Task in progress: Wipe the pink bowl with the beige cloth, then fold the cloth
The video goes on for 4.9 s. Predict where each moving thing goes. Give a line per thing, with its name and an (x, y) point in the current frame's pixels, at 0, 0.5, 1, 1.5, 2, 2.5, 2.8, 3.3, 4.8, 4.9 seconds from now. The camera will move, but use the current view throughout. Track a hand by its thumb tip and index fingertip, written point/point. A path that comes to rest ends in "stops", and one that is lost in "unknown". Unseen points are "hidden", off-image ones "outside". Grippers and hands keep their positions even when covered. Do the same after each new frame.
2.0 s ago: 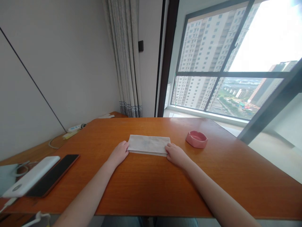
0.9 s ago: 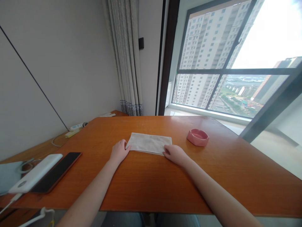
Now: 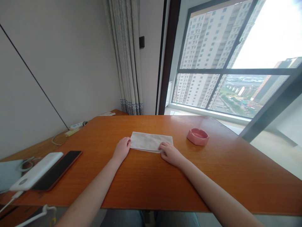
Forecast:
left hand: (130, 142)/(131, 143) (129, 142)/(130, 144) (130, 144)/(133, 141) (140, 143)/(140, 137) (133, 139)/(127, 140) (133, 141)/(132, 141) (126, 140)/(124, 136) (151, 134)/(153, 132) (166, 150)/(166, 149) (165, 148)/(165, 148)
right hand: (163, 153)/(159, 152) (161, 153)/(159, 152) (163, 151)/(158, 146) (162, 152)/(157, 145) (163, 148)/(161, 142) (161, 149)/(162, 141) (158, 152)/(159, 143) (164, 146)/(160, 142) (169, 144)/(166, 140) (170, 144)/(166, 140)

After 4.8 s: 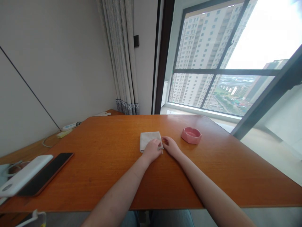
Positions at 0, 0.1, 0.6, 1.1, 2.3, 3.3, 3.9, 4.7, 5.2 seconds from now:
beige cloth: (151, 140) (151, 140) (151, 140) (150, 141) (170, 150) (200, 156) (205, 156) stops
left hand: (161, 149)/(161, 148) (159, 147)/(159, 148) (161, 151)/(160, 151) (155, 146)/(152, 138) (168, 160)/(169, 151) (164, 153)/(165, 148) (146, 148)/(149, 147) (147, 150)/(150, 148) (149, 147)/(145, 149)
right hand: (163, 143)/(161, 139) (164, 143)/(160, 139) (162, 145)/(160, 138) (156, 145)/(154, 141) (177, 143)/(180, 137) (200, 148)/(201, 134) (145, 147)/(138, 143) (147, 148)/(141, 145) (177, 129)/(183, 121)

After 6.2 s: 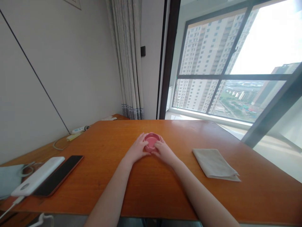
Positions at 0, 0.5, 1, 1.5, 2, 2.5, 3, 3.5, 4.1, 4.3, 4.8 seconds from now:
beige cloth: (214, 164) (214, 164) (214, 164) (214, 164) (208, 161) (155, 153) (102, 162) (95, 165) (90, 166) stops
pink bowl: (152, 143) (120, 136) (101, 143) stops
left hand: (152, 154)/(151, 148) (124, 143)/(120, 141) (108, 145)/(102, 147) (108, 141)/(102, 137) (123, 146)/(124, 144) (139, 149)/(146, 151) (96, 161)/(93, 155) (91, 160)/(94, 152) (156, 154)/(160, 153) (156, 156)/(159, 156) (145, 146)/(150, 141)
right hand: (152, 151)/(153, 151) (151, 153)/(151, 148) (152, 151)/(152, 153) (191, 142)/(190, 140) (211, 159)/(214, 160) (159, 145)/(158, 143) (150, 154)/(150, 152) (151, 154)/(150, 152) (156, 153)/(151, 148) (155, 154)/(150, 150) (153, 149)/(154, 139)

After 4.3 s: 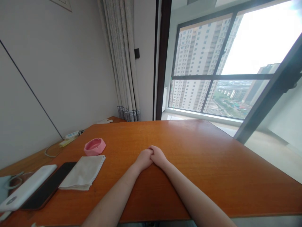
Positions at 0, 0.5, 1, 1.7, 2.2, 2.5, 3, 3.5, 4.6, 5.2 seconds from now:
beige cloth: (84, 172) (84, 172) (84, 172) (84, 172) (84, 172) (84, 172) (89, 171) (88, 172) (96, 174) (150, 141)
pink bowl: (95, 147) (95, 147) (95, 146) (149, 141) (151, 142) stops
left hand: (153, 158)/(156, 157) (142, 148)/(147, 142) (104, 146)/(100, 145) (150, 150)/(152, 145) (153, 150)/(154, 145) (131, 138)/(129, 134) (87, 157)/(86, 158) (90, 157)/(81, 160) (93, 165)/(89, 169) (142, 132)/(146, 132)
right hand: (152, 156)/(147, 152) (150, 150)/(150, 140) (150, 150)/(150, 140) (153, 143)/(155, 136) (154, 143)/(156, 137) (154, 143)/(157, 137) (154, 143)/(157, 138) (154, 144)/(156, 138) (155, 144)/(157, 137) (160, 135)/(151, 136)

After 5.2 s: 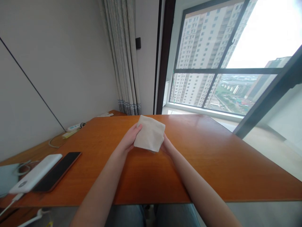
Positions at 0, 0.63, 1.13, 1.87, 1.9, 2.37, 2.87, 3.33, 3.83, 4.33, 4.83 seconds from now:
beige cloth: (150, 134) (168, 127) (150, 138) (149, 139) (149, 139) (153, 139) (149, 140) (150, 140) (149, 140) (150, 140) (152, 139)
pink bowl: (150, 137) (150, 137) (149, 134) (145, 134) (145, 135) (146, 133) (143, 133) (145, 133) (145, 132) (146, 131) (148, 132)
left hand: (143, 125)/(146, 125) (142, 132)/(142, 135) (143, 134)/(146, 136) (141, 131)/(141, 129) (141, 131)/(141, 129) (147, 134)/(139, 128) (141, 131)/(139, 127) (146, 134)/(140, 128) unknown
right hand: (161, 128)/(151, 130) (167, 131)/(167, 124) (152, 144)/(148, 140) (147, 146)/(146, 142) (147, 146)/(146, 142) (149, 143)/(146, 142) (148, 145)/(145, 144) (149, 145)/(145, 140) (147, 144)/(144, 143) (149, 143)/(144, 136) (149, 143)/(145, 140)

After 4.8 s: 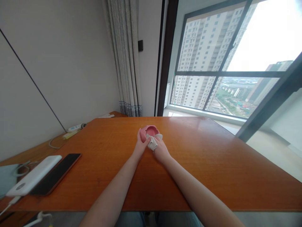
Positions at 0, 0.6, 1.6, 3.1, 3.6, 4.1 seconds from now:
pink bowl: (149, 134) (149, 132) (144, 133) (146, 133) (145, 136) (146, 141)
left hand: (148, 135)/(141, 129) (145, 134)/(139, 129) (141, 133)/(135, 126) (146, 134)/(139, 129) (146, 135)/(141, 129) (141, 134)/(140, 133)

